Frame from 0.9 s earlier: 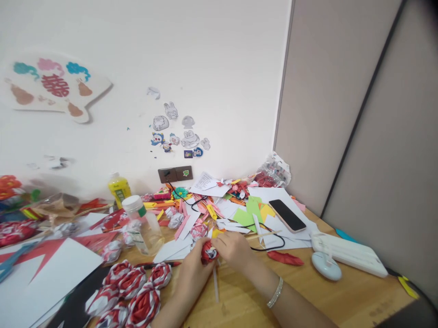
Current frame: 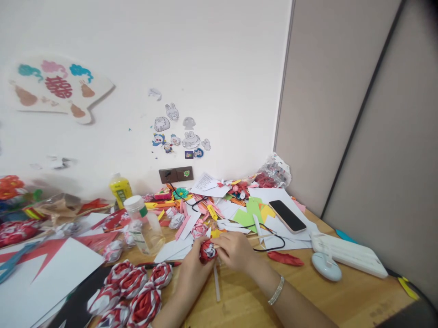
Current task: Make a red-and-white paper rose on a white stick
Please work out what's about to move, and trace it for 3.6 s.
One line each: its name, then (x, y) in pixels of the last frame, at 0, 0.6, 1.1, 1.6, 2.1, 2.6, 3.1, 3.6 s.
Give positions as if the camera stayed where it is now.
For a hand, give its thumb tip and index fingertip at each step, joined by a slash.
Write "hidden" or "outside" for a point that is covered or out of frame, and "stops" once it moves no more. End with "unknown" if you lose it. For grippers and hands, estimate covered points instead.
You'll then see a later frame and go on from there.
thin wooden skewer: (255, 250) (255, 249) (254, 243) (253, 237) (253, 238) hidden hidden hidden

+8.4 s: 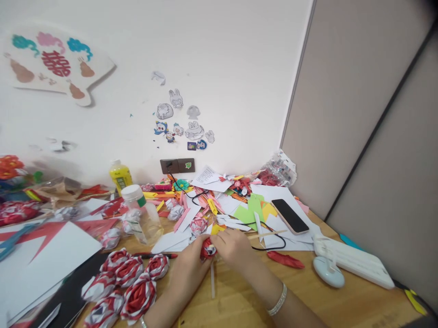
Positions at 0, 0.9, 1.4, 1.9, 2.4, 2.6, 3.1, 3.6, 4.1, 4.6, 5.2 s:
red-and-white paper rose: (209, 249) (208, 245) (205, 240) (204, 237) (208, 235) (210, 237) (209, 241) stops
thin wooden skewer: hidden (255, 235) (253, 240) (251, 248) (254, 248) (256, 242) (254, 235) (252, 230) (248, 234) (248, 240) (251, 246)
crumpled red paper strip: (285, 260) (285, 260) (285, 260) (285, 260) (283, 264) (282, 260) (284, 253) (280, 243) stops
left hand: (206, 254)/(210, 237) (208, 252)/(209, 236) (212, 245)/(208, 226) (212, 241)/(204, 226) (213, 243)/(205, 226) (213, 244)/(205, 228) (214, 251)/(212, 226) (213, 248)/(210, 226) (210, 244)/(206, 225) stops
right hand: (214, 238)/(214, 241) (216, 238)/(213, 236) (218, 234)/(213, 225) (218, 232)/(213, 234) (222, 224)/(217, 227) (223, 223)/(218, 224) (221, 226)/(212, 223) (225, 226)/(212, 217) (216, 233)/(208, 221) (214, 234)/(206, 227) (216, 232)/(212, 237)

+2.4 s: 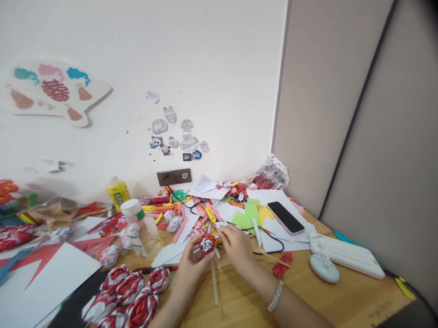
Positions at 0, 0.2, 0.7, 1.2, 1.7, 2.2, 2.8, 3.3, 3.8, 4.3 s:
thin wooden skewer: (253, 252) (255, 246) (252, 239) (249, 234) (246, 238) (247, 244) (249, 250) (249, 254) (250, 255) (252, 252)
crumpled red paper strip: (282, 265) (281, 262) (281, 254) (277, 244) stops
right hand: (221, 231)/(216, 234) (221, 230)/(217, 232) (220, 234)/(211, 231) (223, 233)/(211, 225) (215, 240)/(207, 230) (213, 241)/(205, 236) (215, 240)/(211, 245) (214, 242)/(211, 246) (215, 241)/(213, 244) (215, 240)/(215, 238)

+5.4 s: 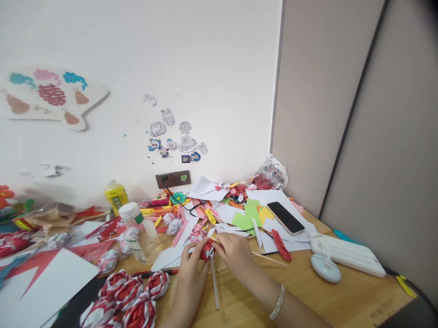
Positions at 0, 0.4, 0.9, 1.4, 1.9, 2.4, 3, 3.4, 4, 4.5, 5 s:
right hand: (214, 243)/(216, 243) (214, 242)/(216, 246) (213, 241)/(216, 246) (213, 241)/(215, 245) (214, 241)/(217, 245) (215, 245)/(217, 246) (214, 245)/(215, 246) (216, 244)/(214, 247) (217, 250)/(206, 241) (216, 245)/(209, 245) (215, 242)/(216, 249)

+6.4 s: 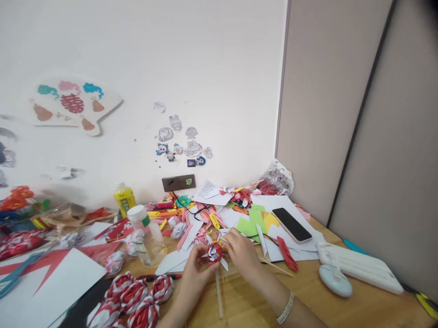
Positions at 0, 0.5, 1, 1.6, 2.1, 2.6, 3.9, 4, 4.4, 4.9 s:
thin wooden skewer: (260, 259) (261, 260) (254, 261) (254, 261) (255, 263) (255, 271) (255, 262) (255, 262) (256, 264) (255, 267)
right hand: (225, 240)/(223, 246) (224, 242)/(216, 237) (216, 252)/(213, 254) (215, 253)/(209, 250) (217, 251)/(212, 252) (217, 250)/(214, 253) (218, 248)/(216, 250) (217, 248)/(216, 248) (218, 248)/(215, 249) (217, 251)/(217, 257)

